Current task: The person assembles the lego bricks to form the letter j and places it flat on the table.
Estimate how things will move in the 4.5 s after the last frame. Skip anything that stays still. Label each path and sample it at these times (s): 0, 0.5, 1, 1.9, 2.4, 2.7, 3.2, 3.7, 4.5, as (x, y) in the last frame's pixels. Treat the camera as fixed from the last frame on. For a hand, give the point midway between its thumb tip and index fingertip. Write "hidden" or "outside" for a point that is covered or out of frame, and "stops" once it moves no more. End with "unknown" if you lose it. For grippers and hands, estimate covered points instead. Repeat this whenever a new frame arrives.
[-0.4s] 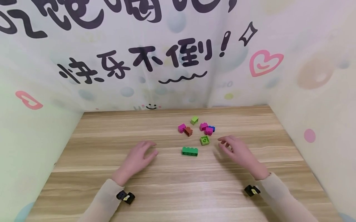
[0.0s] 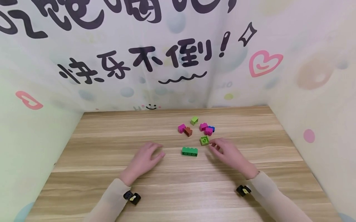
long dark green lego brick: (190, 151) (190, 151) (189, 152) (189, 158) stops
left hand: (163, 150) (171, 150) (174, 150) (184, 158) stops
right hand: (208, 146) (198, 147) (192, 151) (191, 158) (198, 150) (202, 141) (200, 141) (200, 142) (201, 149)

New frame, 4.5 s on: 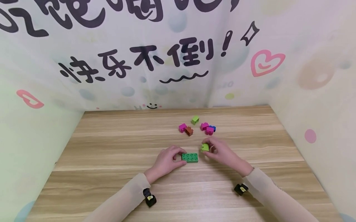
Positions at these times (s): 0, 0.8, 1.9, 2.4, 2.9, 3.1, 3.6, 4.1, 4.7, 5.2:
lime green square lego brick: (205, 147) (199, 153) stops
magenta square lego brick: (182, 128) (182, 128) (182, 128) (182, 128) (182, 128) (183, 127) (179, 127) (177, 139) (180, 153) (181, 155)
left hand: (186, 157) (186, 157) (186, 158) (183, 146) (182, 127) (183, 126) (180, 125) (177, 135) (181, 150) (184, 155)
right hand: (202, 149) (197, 154) (195, 158) stops

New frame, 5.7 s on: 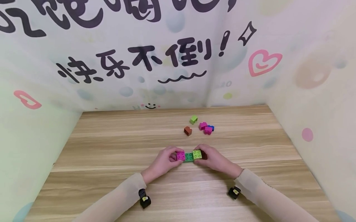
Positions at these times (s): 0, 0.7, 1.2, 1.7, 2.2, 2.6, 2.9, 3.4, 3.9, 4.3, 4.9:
magenta square lego brick: (208, 130) (208, 130) (208, 130) (208, 130) (208, 130) (208, 130) (208, 130) (208, 134) (205, 143) (202, 147) (197, 152)
left hand: (183, 157) (191, 156) stops
right hand: (193, 157) (195, 158) (194, 158) (195, 158) (210, 135) (209, 130) (208, 131) (208, 134) (205, 142) (202, 145) (197, 150)

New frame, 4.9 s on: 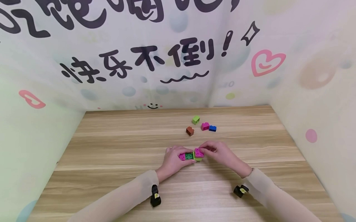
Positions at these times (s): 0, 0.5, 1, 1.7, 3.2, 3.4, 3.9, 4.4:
right hand: (199, 150) (198, 151) (197, 154) (197, 155) (204, 130) (205, 126) stops

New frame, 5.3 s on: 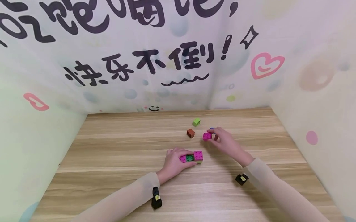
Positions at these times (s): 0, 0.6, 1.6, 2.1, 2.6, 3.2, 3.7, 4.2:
magenta square lego brick: (207, 136) (206, 144) (199, 152) stops
right hand: (207, 136) (206, 144) (200, 152) (198, 153) (197, 154) (197, 154) (197, 154) (201, 143)

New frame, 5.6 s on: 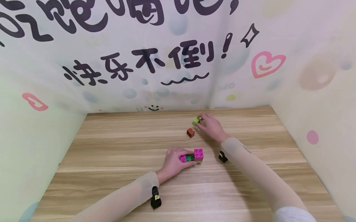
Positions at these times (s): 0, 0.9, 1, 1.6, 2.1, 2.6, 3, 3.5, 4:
lime green square lego brick: (196, 121) (198, 121) (198, 122) (201, 128) (205, 131) (206, 136) (205, 140) (203, 146) (201, 149)
right hand: (196, 121) (196, 122) (196, 123) (201, 127) (204, 130) (205, 136) (205, 141) (202, 146) (201, 149)

